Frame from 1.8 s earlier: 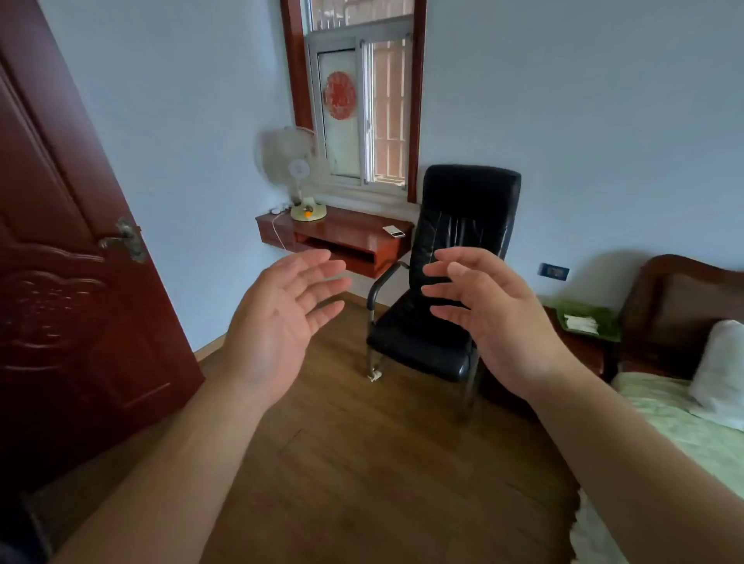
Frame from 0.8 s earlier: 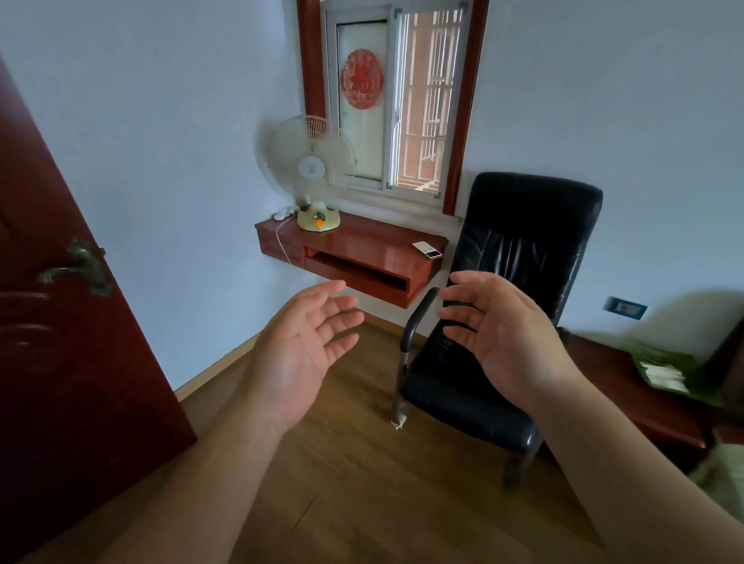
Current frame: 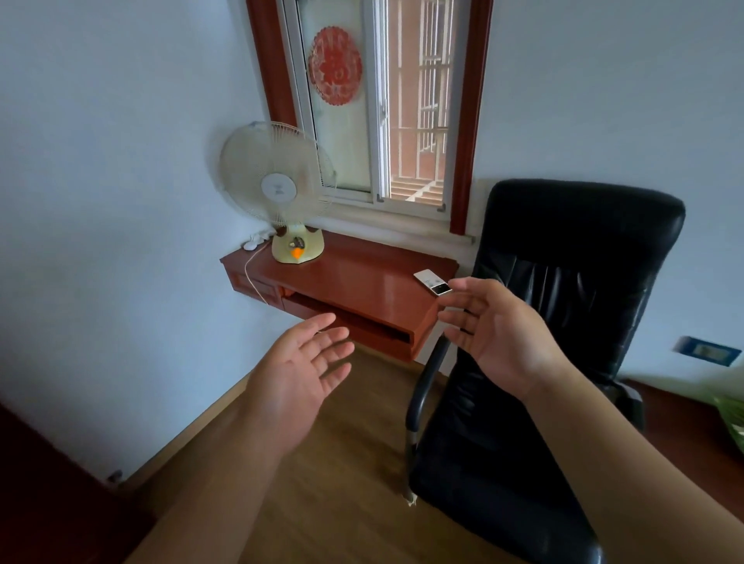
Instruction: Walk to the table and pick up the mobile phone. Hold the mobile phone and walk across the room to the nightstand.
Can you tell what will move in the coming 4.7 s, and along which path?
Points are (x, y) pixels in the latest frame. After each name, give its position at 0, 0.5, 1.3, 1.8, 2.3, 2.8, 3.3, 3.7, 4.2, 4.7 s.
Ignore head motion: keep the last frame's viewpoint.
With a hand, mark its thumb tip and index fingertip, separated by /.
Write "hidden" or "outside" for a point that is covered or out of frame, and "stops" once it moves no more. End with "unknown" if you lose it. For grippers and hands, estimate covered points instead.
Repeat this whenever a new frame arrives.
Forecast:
white mobile phone: (432, 281) (432, 281) (432, 281) (432, 281) (433, 282) (432, 279) (428, 260) (419, 230) (411, 225) (416, 297)
left hand: (317, 323)/(336, 316) (302, 256)/(317, 259) (371, 241)/(380, 243) (412, 258)/(416, 262) (419, 268)/(423, 274) (410, 265)/(415, 270) (404, 249)/(409, 255) (388, 232)/(396, 239) (389, 234)/(397, 242) (411, 299)/(422, 317)
right hand: (465, 285)/(446, 285) (389, 248)/(383, 252) (428, 253)/(426, 256) (456, 278)/(454, 281) (449, 287)/(447, 290) (443, 283)/(443, 283) (438, 265)/(438, 264) (428, 240)/(428, 238) (415, 244)/(418, 241) (412, 336)/(420, 330)

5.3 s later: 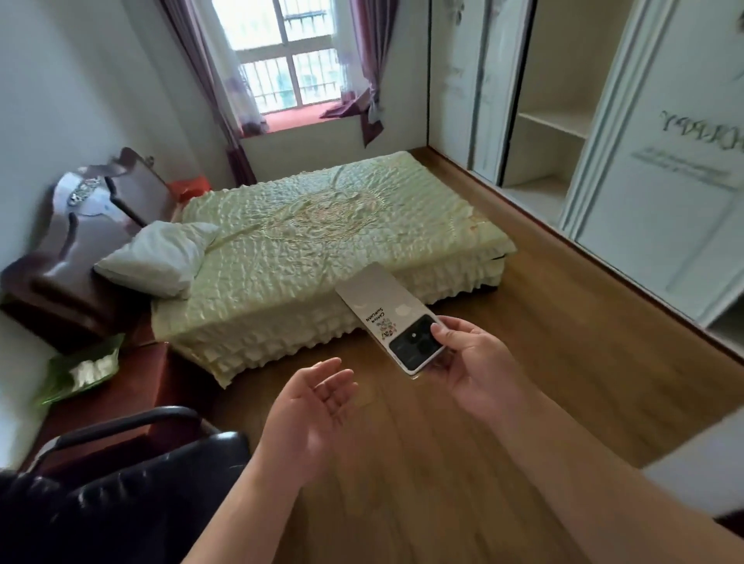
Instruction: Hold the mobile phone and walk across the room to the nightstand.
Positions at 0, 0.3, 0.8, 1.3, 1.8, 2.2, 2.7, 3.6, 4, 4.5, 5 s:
white mobile phone: (392, 319) (458, 277) (450, 191) (492, 155) (584, 110) (610, 99) (593, 81) (599, 58) (600, 47) (556, 52) (513, 47)
left hand: (325, 375)/(343, 366) (384, 305)/(399, 302) (394, 202)/(409, 206) (445, 156)/(457, 160) (544, 110)/(548, 116) (567, 94)/(573, 100) (559, 80)/(565, 83) (573, 67)/(576, 69) (571, 64)/(573, 67) (532, 69)/(534, 70) (495, 59)/(497, 60)
right hand: (428, 334)/(424, 324) (488, 298)/(488, 293) (469, 208)/(474, 208) (508, 172)/(512, 170) (599, 127)/(600, 126) (624, 112)/(625, 111) (605, 88)/(605, 89) (609, 67)/(606, 72) (609, 57)/(606, 59) (565, 59)/(561, 63) (522, 53)/(518, 57)

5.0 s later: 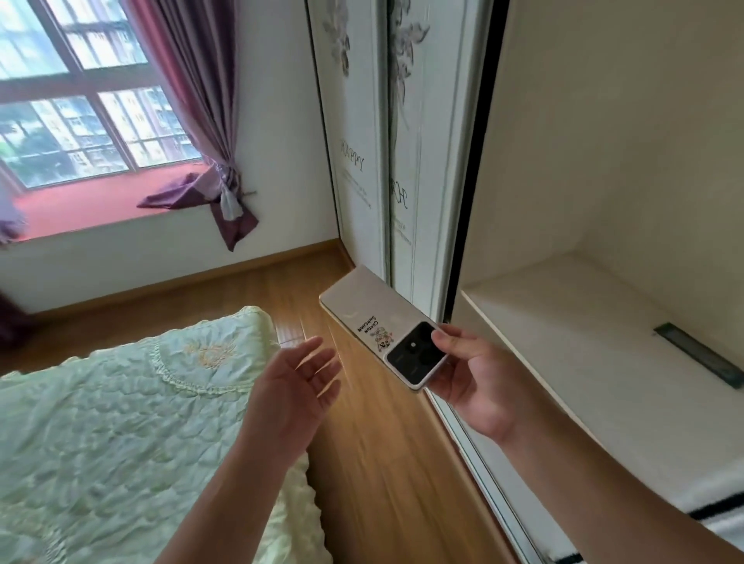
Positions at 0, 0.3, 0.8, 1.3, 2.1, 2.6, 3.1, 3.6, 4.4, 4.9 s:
white mobile phone: (385, 327) (339, 284) (321, 200) (306, 169) (240, 143) (221, 133) (191, 115) (120, 131) (3, 147) outside
left hand: (312, 353)/(327, 343) (282, 308)/(300, 302) (286, 211)/(296, 210) (266, 176)/(274, 176) (206, 147)/(214, 148) (192, 138)/(199, 138) (173, 124)/(178, 126) (104, 140)/(109, 142) outside outside
right hand: (432, 343)/(422, 330) (376, 291)/(371, 286) (348, 203)/(344, 205) (328, 170)/(325, 172) (255, 140)/(255, 143) (236, 131)/(236, 133) (205, 112)/(203, 116) (137, 129)/(133, 130) (22, 143)/(18, 147) outside

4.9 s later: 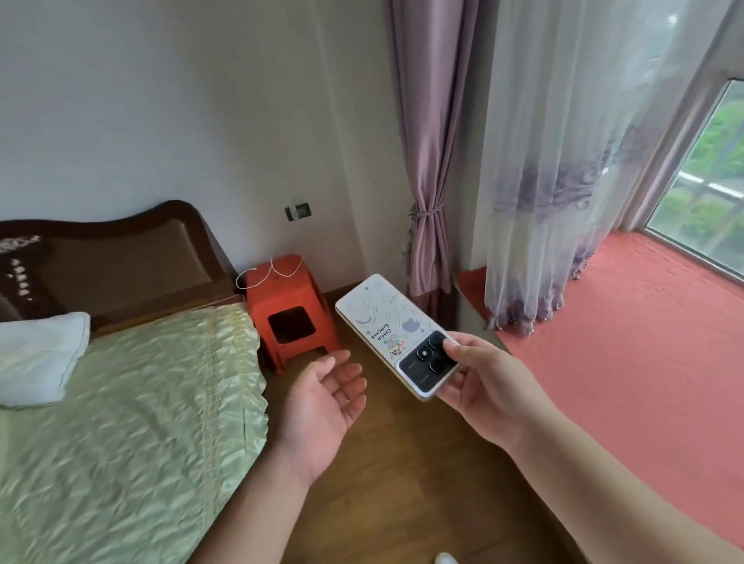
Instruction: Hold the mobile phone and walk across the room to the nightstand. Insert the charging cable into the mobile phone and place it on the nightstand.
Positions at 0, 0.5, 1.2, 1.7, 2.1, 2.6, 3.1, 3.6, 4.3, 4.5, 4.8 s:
white mobile phone: (396, 336) (317, 271) (224, 213) (217, 204) (235, 192) (238, 194) (235, 241) (247, 285) (247, 285) (247, 282) (251, 280)
white charging cable: (272, 265) (272, 265) (272, 265) (272, 265) (272, 265) (272, 265) (272, 265) (272, 265) (280, 278) (278, 274) (276, 269)
left hand: (337, 363)/(353, 355) (282, 298)/(294, 293) (194, 227)/(204, 225) (201, 208)/(208, 206) (229, 190)/(227, 188) (234, 197)/(232, 198) (231, 240)/(229, 240) (244, 285)/(241, 283) (243, 285)/(240, 283) (243, 282)/(240, 280) (247, 279)/(244, 278)
right hand: (441, 351)/(424, 341) (350, 273)/(337, 274) (243, 212)/(240, 212) (233, 200)/(232, 204) (251, 190)/(249, 193) (251, 186)/(250, 192) (264, 223)/(262, 223) (250, 253)/(248, 252) (253, 268)/(254, 268) (250, 263)/(250, 264) (250, 257)/(251, 255)

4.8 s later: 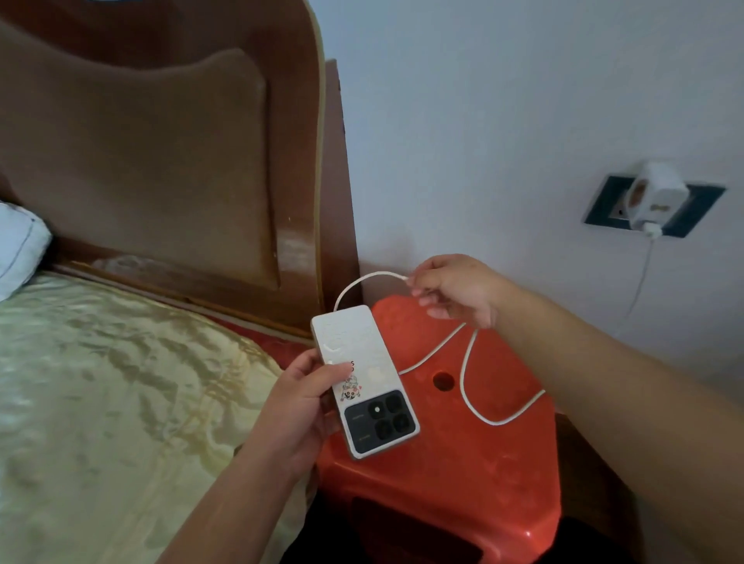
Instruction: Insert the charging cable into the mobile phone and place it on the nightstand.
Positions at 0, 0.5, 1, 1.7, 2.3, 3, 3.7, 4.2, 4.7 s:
white mobile phone: (365, 380) (356, 407) (347, 428) (385, 441) (390, 444) (387, 439) (392, 406) (415, 393) (412, 400)
white charging cable: (464, 367) (459, 394) (459, 433) (471, 455) (479, 445) (478, 424) (472, 396) (464, 379) (455, 355)
left hand: (355, 375)/(350, 355) (346, 404)/(344, 376) (338, 424)/(336, 391) (371, 432)/(372, 394) (378, 432)/(378, 391) (381, 422)/(378, 387) (378, 389)/(380, 371) (406, 377)/(400, 366) (376, 382)/(379, 379)
right hand: (406, 286)/(410, 282) (395, 332)/(392, 331) (381, 321)/(383, 305) (362, 320)/(370, 306) (367, 326)/(376, 309) (376, 331)/(383, 318) (435, 277)/(432, 279) (473, 298)/(467, 297) (470, 311)/(465, 309)

